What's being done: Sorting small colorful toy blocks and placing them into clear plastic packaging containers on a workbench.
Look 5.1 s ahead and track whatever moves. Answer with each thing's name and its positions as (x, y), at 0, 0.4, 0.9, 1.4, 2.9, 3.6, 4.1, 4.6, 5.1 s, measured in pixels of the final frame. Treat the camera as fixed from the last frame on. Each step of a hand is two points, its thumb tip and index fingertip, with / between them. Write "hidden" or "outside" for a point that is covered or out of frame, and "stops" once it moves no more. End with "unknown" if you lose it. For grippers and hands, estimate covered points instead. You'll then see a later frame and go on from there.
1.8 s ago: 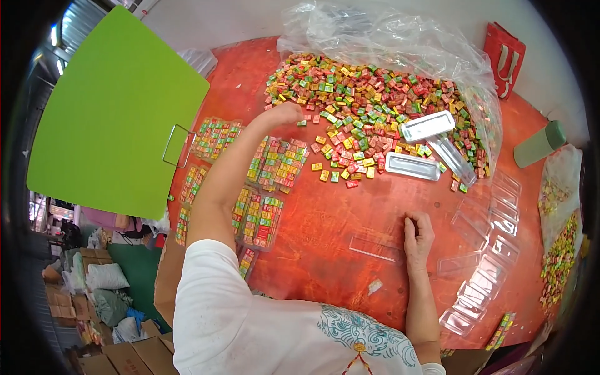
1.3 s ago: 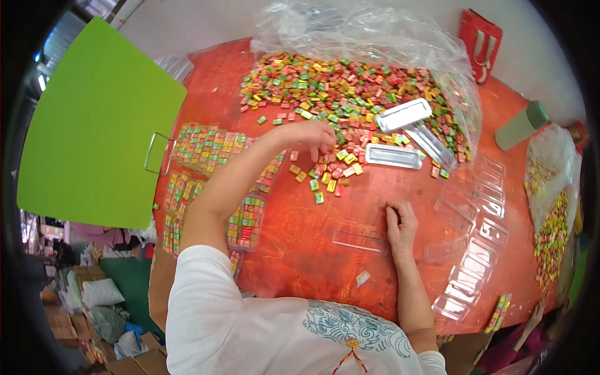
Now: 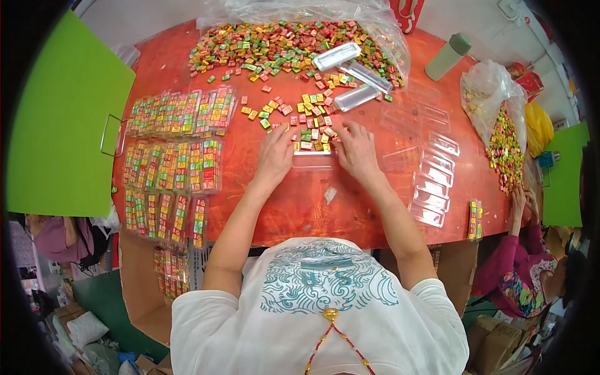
clear plastic tray: (312, 160) (301, 182) stops
row of colorful toy blocks: hidden hidden (295, 148) (293, 147) (295, 149) (290, 150) (298, 148) (296, 148) (321, 177)
left hand: (295, 148)/(299, 132) (289, 175)/(290, 162) (286, 151)/(280, 141) (279, 148)/(275, 138) (263, 159)/(259, 144) (274, 160)/(265, 154) (285, 161)/(283, 142) (289, 156)/(288, 141) (313, 188)/(312, 169)
right hand: (338, 143)/(336, 130) (316, 183)/(313, 175) (308, 155)/(307, 148) (308, 146)/(312, 145) (320, 145)/(322, 139) (305, 131)/(309, 126) (314, 150)/(315, 143) (305, 150)/(305, 143) (332, 181)/(330, 168)

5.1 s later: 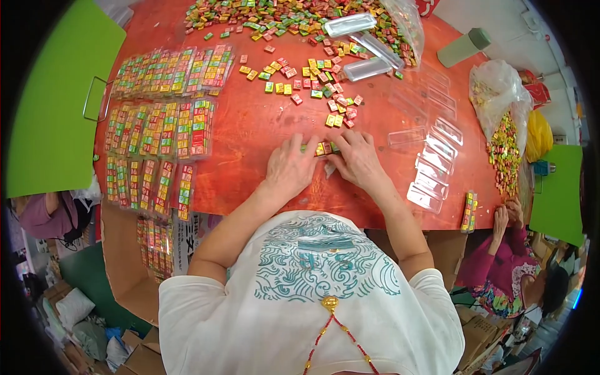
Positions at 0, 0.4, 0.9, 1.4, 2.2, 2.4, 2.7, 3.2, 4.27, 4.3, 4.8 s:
clear plastic tray: (317, 153) (315, 146) (309, 149) (307, 149) (306, 145) (306, 140) (310, 133) (310, 131) (308, 132) (310, 135) (251, 165)
row of colorful toy blocks: (322, 148) (318, 147) (313, 150) (306, 151) (306, 145) (306, 140) (310, 135) (312, 132) (314, 131) (317, 132) (258, 157)
left hand: (312, 159)/(313, 138) (314, 177)/(317, 140) (309, 172)/(306, 135) (286, 160)/(281, 133) (286, 168)/(287, 146) (299, 170)/(302, 146) (301, 168)/(304, 145) (306, 159)/(309, 137) (310, 155)/(308, 131) (310, 156)/(310, 133) (254, 178)/(254, 152)
right hand: (333, 153)/(332, 139) (331, 152)/(330, 145) (338, 131)/(338, 123) (334, 154)/(333, 142) (330, 145)/(333, 141) (331, 141)/(334, 139) (331, 130)/(337, 129) (328, 125)/(335, 123) (333, 125)/(332, 122) (335, 126)/(334, 123) (343, 128)/(340, 125)

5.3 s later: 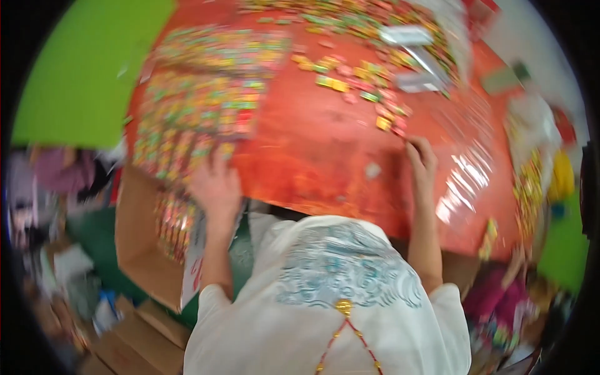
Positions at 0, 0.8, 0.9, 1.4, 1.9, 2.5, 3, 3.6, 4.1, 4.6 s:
clear plastic tray: (446, 154) (446, 154) (444, 157) (423, 156) (414, 183) (358, 130) stops
row of colorful toy blocks: (225, 153) (218, 167) stops
clear plastic tray: (451, 219) (451, 219) (451, 219) (439, 224) (421, 229) (395, 209) stops
clear plastic tray: (458, 208) (458, 208) (458, 208) (448, 211) (432, 213) (401, 186) stops
clear plastic tray: (462, 196) (462, 196) (462, 196) (459, 194) (438, 198) (430, 182) (416, 157) stops
left hand: (231, 170)/(217, 150) (374, 191)/(393, 176) (376, 188)/(395, 172) (388, 183)/(408, 161) (394, 175)/(406, 165) (329, 99)/(331, 79) (333, 95)/(337, 79) (335, 100)/(331, 91) (333, 104)/(331, 82) (321, 97)/(318, 75)
right hand: (410, 147)/(407, 142) (436, 174)/(455, 161) (428, 168)/(444, 155) (446, 195)/(463, 184) (415, 206)/(433, 190) (389, 148)/(396, 129) (351, 102)/(358, 97) (353, 85)/(351, 75) (357, 97)/(357, 85) (380, 93)/(381, 86)

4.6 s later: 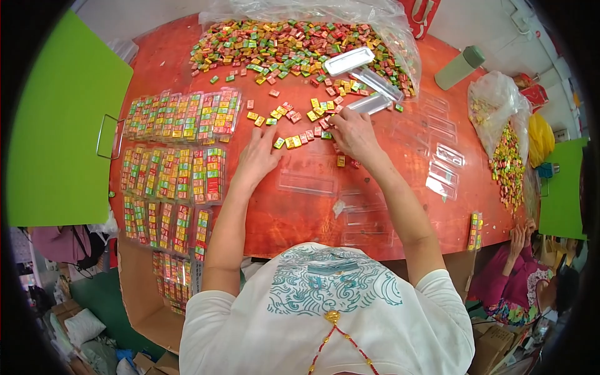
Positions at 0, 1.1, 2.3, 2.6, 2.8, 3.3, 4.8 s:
clear plastic tray: (307, 183) (307, 183) (307, 183) (307, 183) (307, 183) (307, 183) (290, 188)
row of colorful toy blocks: (303, 139) (304, 139) (307, 137) (304, 139) (303, 140) (314, 182) (289, 184)
left hand: (280, 148)/(274, 127) (265, 143)/(259, 146) (295, 151)/(291, 128) (293, 150)/(291, 133) (293, 147)/(291, 135) (302, 185)/(303, 174) (283, 193)/(282, 178)
right hand: (335, 130)/(334, 122) (334, 132)/(336, 127) (325, 131)/(326, 126) (322, 137)/(320, 128) (317, 141)/(313, 131) (330, 183)/(328, 171) (304, 183)/(302, 177)

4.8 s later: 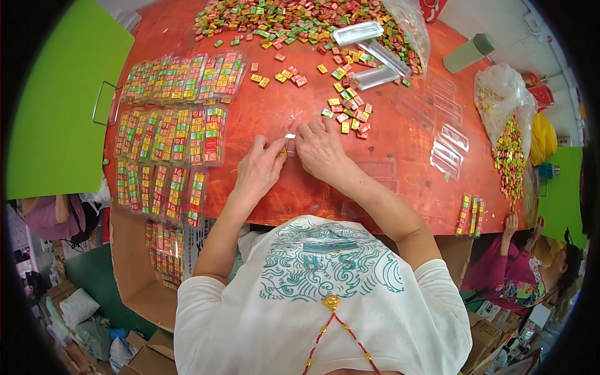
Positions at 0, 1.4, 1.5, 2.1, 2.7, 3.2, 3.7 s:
clear plastic tray: (292, 145) (319, 147) (319, 147) (312, 147) (320, 147) (321, 141) (323, 141)
row of colorful toy blocks: (289, 148) (319, 147) (319, 147) (312, 146) (320, 147) (321, 140) (323, 141)
left hand: (282, 157)/(282, 142) (298, 154)/(302, 132) (298, 153)/(300, 130) (293, 154)/(292, 130) (312, 154)/(311, 141) (312, 154)/(313, 137) (314, 150)/(311, 135)
right hand: (304, 148)/(303, 142) (348, 144)/(348, 142) (347, 145)/(348, 142) (339, 142)/(341, 142) (344, 144)/(347, 144) (333, 147)/(336, 145) (333, 146)/(336, 145)

